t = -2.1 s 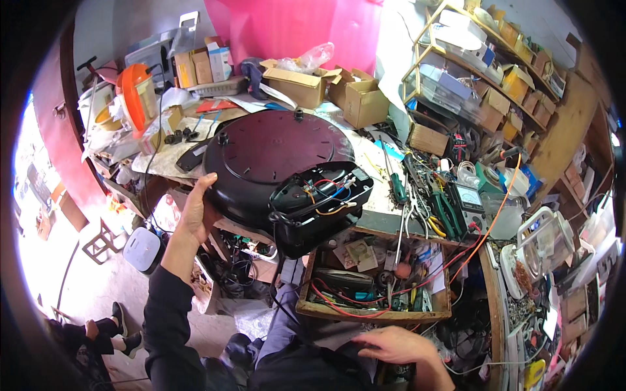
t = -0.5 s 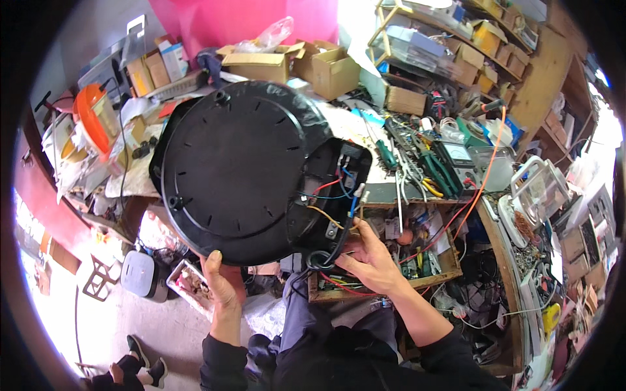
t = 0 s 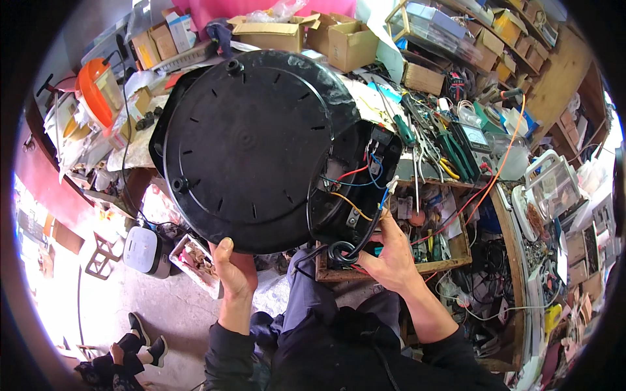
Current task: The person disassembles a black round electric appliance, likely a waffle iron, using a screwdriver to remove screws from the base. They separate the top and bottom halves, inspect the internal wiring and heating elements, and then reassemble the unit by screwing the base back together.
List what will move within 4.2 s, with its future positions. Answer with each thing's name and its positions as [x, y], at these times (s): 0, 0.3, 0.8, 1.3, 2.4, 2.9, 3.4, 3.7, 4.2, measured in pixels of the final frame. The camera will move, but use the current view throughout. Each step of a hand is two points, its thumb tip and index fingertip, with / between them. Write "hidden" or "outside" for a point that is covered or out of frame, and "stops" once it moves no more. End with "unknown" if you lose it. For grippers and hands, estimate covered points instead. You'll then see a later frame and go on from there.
black round electric griddle: [266, 154] [269, 159] [278, 165] [281, 168] [282, 162] [270, 167] [271, 163] [277, 161] [286, 169]
left hand: [228, 243]/[216, 211] [234, 252]/[221, 217] [227, 252]/[222, 223] [221, 255]/[219, 225] [241, 243]/[187, 201] [260, 246]/[186, 191] [257, 244]/[183, 193] [254, 259]/[188, 202] [247, 265]/[189, 224]
right hand: [351, 250]/[368, 203] [349, 258]/[362, 216] [349, 268]/[364, 231] [349, 271]/[367, 229] [370, 236]/[395, 197] [379, 227]/[398, 198] [414, 219]/[428, 156] [409, 204]/[409, 136] [392, 238]/[410, 156]

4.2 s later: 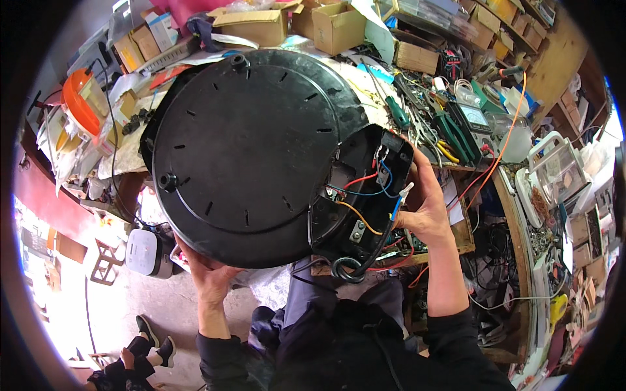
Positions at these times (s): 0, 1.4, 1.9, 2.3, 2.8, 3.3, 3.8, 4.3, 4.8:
black round electric griddle: [269, 161] [264, 169] [255, 153] [279, 112] [279, 111] [281, 104] [279, 110] [275, 108] [245, 105]
left hand: [239, 264]/[180, 225] [228, 247]/[194, 213] [213, 213]/[190, 192] [247, 166]/[205, 155] [176, 122]/[169, 129] [168, 91]/[161, 103] [175, 103]/[171, 102] [178, 103]/[169, 106] [162, 66]/[158, 87]
right hand: [386, 231]/[404, 140] [404, 219]/[406, 170] [426, 126]/[402, 125] [419, 84]/[402, 87] [414, 81]/[400, 85] [411, 87]/[406, 95] [406, 85]/[398, 95] [306, 167]/[299, 129] [249, 161]/[220, 112]

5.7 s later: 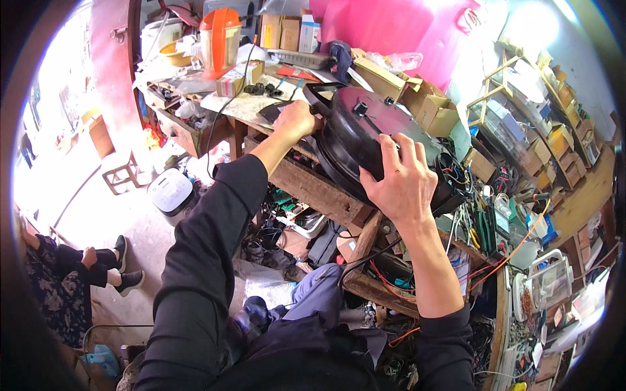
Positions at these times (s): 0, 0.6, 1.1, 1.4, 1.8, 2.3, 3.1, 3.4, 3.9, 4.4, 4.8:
black round electric griddle: [377, 145] [373, 150] [373, 154] [377, 155] [370, 157] [365, 157] [357, 156] [356, 154] [363, 157] stops
left hand: [321, 120]/[307, 117] [303, 118]/[300, 118] [314, 134]/[317, 144] [302, 102]/[276, 89] [306, 109]/[306, 110] [298, 104]/[298, 103] [301, 104]/[311, 110] [299, 106]/[309, 113] [304, 107]/[313, 113] stops
right hand: [372, 169]/[385, 139] [364, 181]/[374, 154] [373, 185]/[391, 152] [416, 194]/[426, 173] [446, 204]/[462, 189] [456, 208]/[461, 195] [424, 225]/[457, 200] [436, 233]/[460, 214] [476, 223]/[478, 214] [480, 214]/[479, 210] [475, 215]/[478, 213]

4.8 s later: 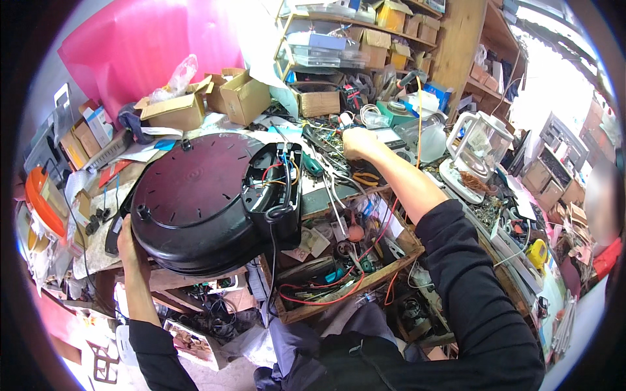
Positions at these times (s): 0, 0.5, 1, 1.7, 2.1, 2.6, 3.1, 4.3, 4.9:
long screwdriver with red handle: hidden hidden hidden hidden hidden [352, 133] [342, 125] [418, 106] [353, 207]
left hand: [126, 215]/[138, 211] [127, 215]/[139, 213] [130, 220]/[139, 221] [129, 217]/[142, 216] [126, 220]/[140, 218] [129, 215]/[144, 212] [127, 216]/[142, 213] [127, 215]/[136, 213] [118, 227]/[130, 218]
right hand: [351, 152]/[354, 146] [340, 142]/[341, 140] [341, 145]/[341, 142] [342, 125]/[344, 122] [341, 128]/[348, 134] [350, 135]/[346, 133] [357, 138]/[353, 130] [462, 77]/[446, 69] [377, 210]/[388, 154]

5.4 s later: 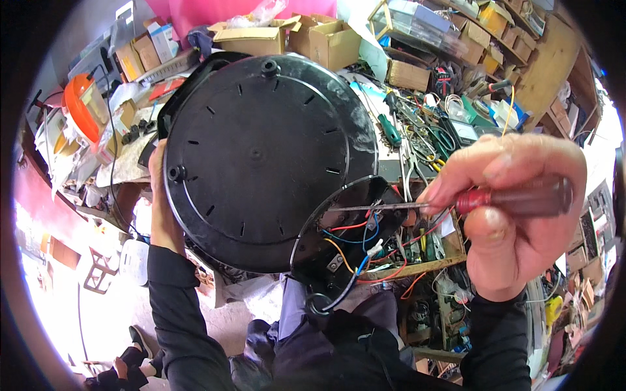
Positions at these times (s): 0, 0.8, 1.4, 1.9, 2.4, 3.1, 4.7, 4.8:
black round electric griddle: [269, 168] [279, 133] [279, 138] [273, 144] [268, 145] [263, 171] [186, 255] [185, 256]
long screwdriver with red handle: [455, 202] [453, 40] [406, 43] [381, 39] [384, 40] [417, 38] [453, 63] [456, 65]
left hand: [166, 137]/[177, 138] [180, 120]/[185, 124] [195, 144]/[178, 125] [214, 198]/[225, 158] [216, 174]/[239, 143] [223, 112]/[221, 105] [94, 245]/[158, 192] [95, 250]/[157, 197]
right hand: [514, 233]/[523, 154] outside outside/[420, 4] outside/[393, 1] outside outside/[422, 5] [480, 36]/[481, 36] [481, 42]/[482, 41]

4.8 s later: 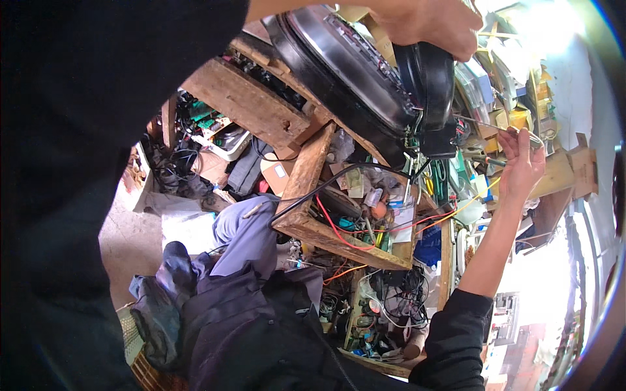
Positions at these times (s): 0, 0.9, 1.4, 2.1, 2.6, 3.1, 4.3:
black round electric griddle: [377, 88] [383, 87] [405, 98] [414, 100] [419, 101] [407, 96] [382, 74]
long screwdriver with red handle: [499, 129] [504, 128] [501, 127] [503, 112] [501, 129] [500, 137] [487, 128]
left hand: [538, 42]/[479, 47] [432, 27]/[454, 29] [431, 13]/[428, 16] outside/[444, 3] [460, 7]/[451, 15] outside/[450, 8] [449, 46]/[366, 47]
right hand: [525, 130]/[524, 130] [535, 134]/[534, 133] [531, 129]/[530, 129] [530, 110]/[528, 109] [523, 135]/[523, 131] [521, 137]/[526, 128] [490, 124]/[483, 125]

